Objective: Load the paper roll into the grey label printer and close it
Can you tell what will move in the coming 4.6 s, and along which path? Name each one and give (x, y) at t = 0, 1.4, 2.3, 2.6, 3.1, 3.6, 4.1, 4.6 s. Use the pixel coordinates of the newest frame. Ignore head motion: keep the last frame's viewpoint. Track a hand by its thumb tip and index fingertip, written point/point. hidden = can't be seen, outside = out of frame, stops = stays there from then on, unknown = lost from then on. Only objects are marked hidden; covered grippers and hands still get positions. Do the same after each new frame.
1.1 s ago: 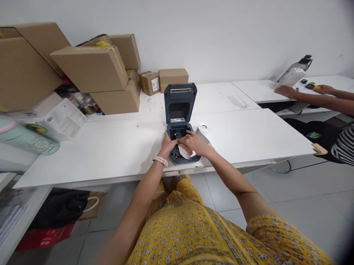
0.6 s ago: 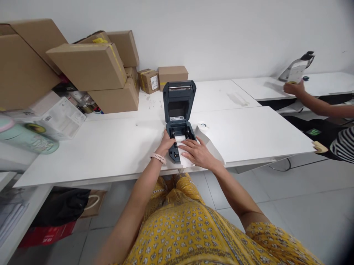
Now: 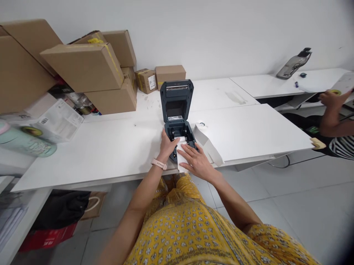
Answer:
grey label printer: (178, 124) (182, 138) (181, 140) (181, 140) (180, 142) stops
left hand: (179, 140)/(167, 128) (186, 162)/(169, 149) (186, 161)/(187, 166) (194, 158)/(194, 167) (192, 158)/(192, 162) (192, 158)/(192, 160) (193, 159)/(193, 160) (193, 160)/(192, 164)
right hand: (180, 163)/(177, 152) (191, 145)/(196, 134) (191, 143)/(183, 142) (190, 144)/(183, 142) (186, 145)/(183, 144) (185, 144)/(183, 145) (184, 143)/(183, 145) (188, 143)/(182, 145)

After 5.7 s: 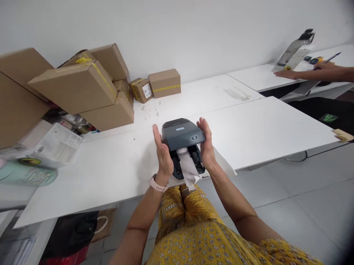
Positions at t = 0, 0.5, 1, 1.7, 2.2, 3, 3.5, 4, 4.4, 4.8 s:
grey label printer: (183, 144) (178, 135) stops
small narrow paper roll: (182, 151) (182, 151) (182, 151) (202, 138) (229, 145) (223, 144) stops
large wide paper roll: (204, 135) (204, 135) (204, 135) (204, 135) (204, 135) (204, 134) (203, 133) (191, 131) (182, 147) (183, 147)
left hand: (161, 144)/(152, 125) (162, 120)/(154, 113) (175, 140)/(165, 133) (171, 141)/(161, 131) (171, 141)/(162, 133) (170, 141)/(161, 134) (170, 141)/(161, 134) (170, 141)/(164, 135) (171, 141)/(161, 134) (169, 141)/(160, 134)
right hand: (207, 138)/(206, 118) (181, 94)/(182, 80) (180, 144)/(179, 147) (204, 145)/(195, 137) (226, 148)/(227, 143) (205, 143)/(202, 133) (203, 142)/(199, 131) (195, 142)/(189, 133) (185, 154)/(179, 142) (185, 157)/(178, 143)

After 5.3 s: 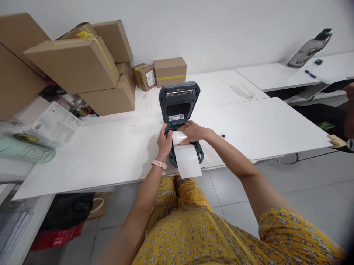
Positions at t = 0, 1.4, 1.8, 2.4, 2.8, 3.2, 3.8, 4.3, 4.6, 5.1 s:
grey label printer: (180, 124) (184, 140) stops
left hand: (170, 131)/(168, 124) (189, 163)/(173, 151) (179, 161)/(168, 150) (178, 155)/(170, 146) (180, 172)/(176, 168) (190, 166)/(188, 179) (192, 170)/(188, 183) (192, 170)/(189, 184) (192, 172)/(188, 187) (173, 164)/(167, 151)
right hand: (180, 144)/(177, 132) (200, 139)/(189, 135) (198, 151)/(198, 138) (197, 153)/(202, 138) (197, 152)/(186, 144) (198, 152)/(186, 147) (197, 152)/(188, 148) (197, 152)/(187, 148) (194, 153)/(186, 148) (191, 156)/(188, 148)

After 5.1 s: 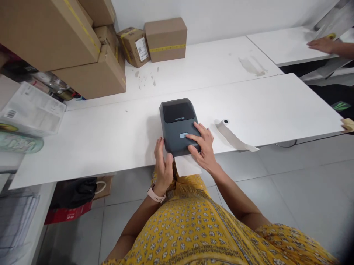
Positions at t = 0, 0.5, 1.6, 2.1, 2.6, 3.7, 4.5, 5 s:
grey label printer: (180, 127) (183, 126) (176, 107) stops
small narrow paper roll: (225, 123) (225, 123) (225, 123) (225, 123) hidden (223, 120) (195, 130) (179, 135)
large wide paper roll: hidden hidden (178, 123) (176, 124) (213, 107) (204, 110) stops
left hand: (168, 155)/(162, 140) (164, 146)/(156, 127) (169, 129)/(154, 112) (168, 129)/(153, 112) (169, 129)/(155, 113) (168, 130)/(160, 113) stops
right hand: (188, 145)/(185, 136) (210, 139)/(208, 115) (174, 125)/(170, 116) (177, 131)/(167, 116) (212, 116)/(206, 83) (218, 125)/(213, 122) unknown

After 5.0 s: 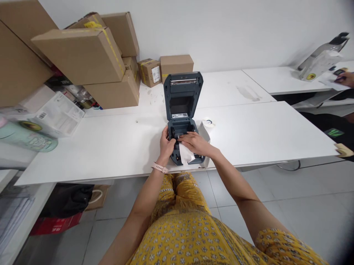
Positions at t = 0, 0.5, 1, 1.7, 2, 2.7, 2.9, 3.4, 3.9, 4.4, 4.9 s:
grey label printer: (183, 121) (183, 121) (183, 121) (184, 120) (183, 122) (186, 139) stops
small narrow paper roll: (184, 146) (183, 140) (183, 138) (183, 139) (183, 139) hidden hidden hidden hidden hidden hidden
left hand: (174, 140)/(169, 125) (177, 138)/(170, 127) (178, 139)/(171, 127) (186, 151)/(167, 139) (188, 160)/(166, 148) (189, 165)/(166, 151) (189, 166)/(166, 151) (183, 165)/(169, 152) (196, 165)/(196, 178) (199, 166)/(196, 180) (184, 175)/(184, 181)
right hand: (182, 142)/(176, 142) (183, 147)/(177, 145) (189, 159)/(181, 154) (209, 123)/(202, 110) (206, 64)/(191, 70) (202, 157)/(197, 147) (204, 158)/(196, 151) (203, 156)/(196, 153) (204, 155)/(196, 152) (204, 155)/(196, 151) (188, 151)/(187, 148)

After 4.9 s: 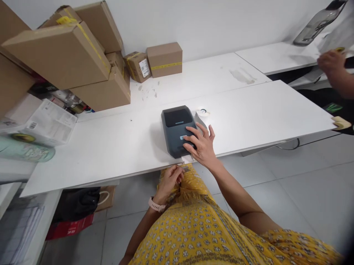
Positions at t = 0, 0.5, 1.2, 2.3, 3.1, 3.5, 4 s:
grey label printer: (179, 131) (178, 131) (176, 120) (175, 114) (175, 115) (174, 116) (177, 116)
small narrow paper roll: hidden hidden (178, 133) (179, 133) (216, 128) (216, 128) hidden
large wide paper roll: (202, 115) (202, 115) (202, 115) (202, 115) (202, 115) (203, 114) (191, 108)
left hand: (183, 167)/(184, 173) (192, 155)/(193, 166) (190, 156)/(194, 165) (171, 134)/(162, 116) (170, 135)/(163, 119) stops
right hand: (183, 144)/(183, 141) (188, 141)/(183, 139) (184, 77)/(179, 61) (180, 133)/(172, 129) (216, 131)/(218, 121) (202, 122)/(202, 108) (195, 119)/(191, 108)

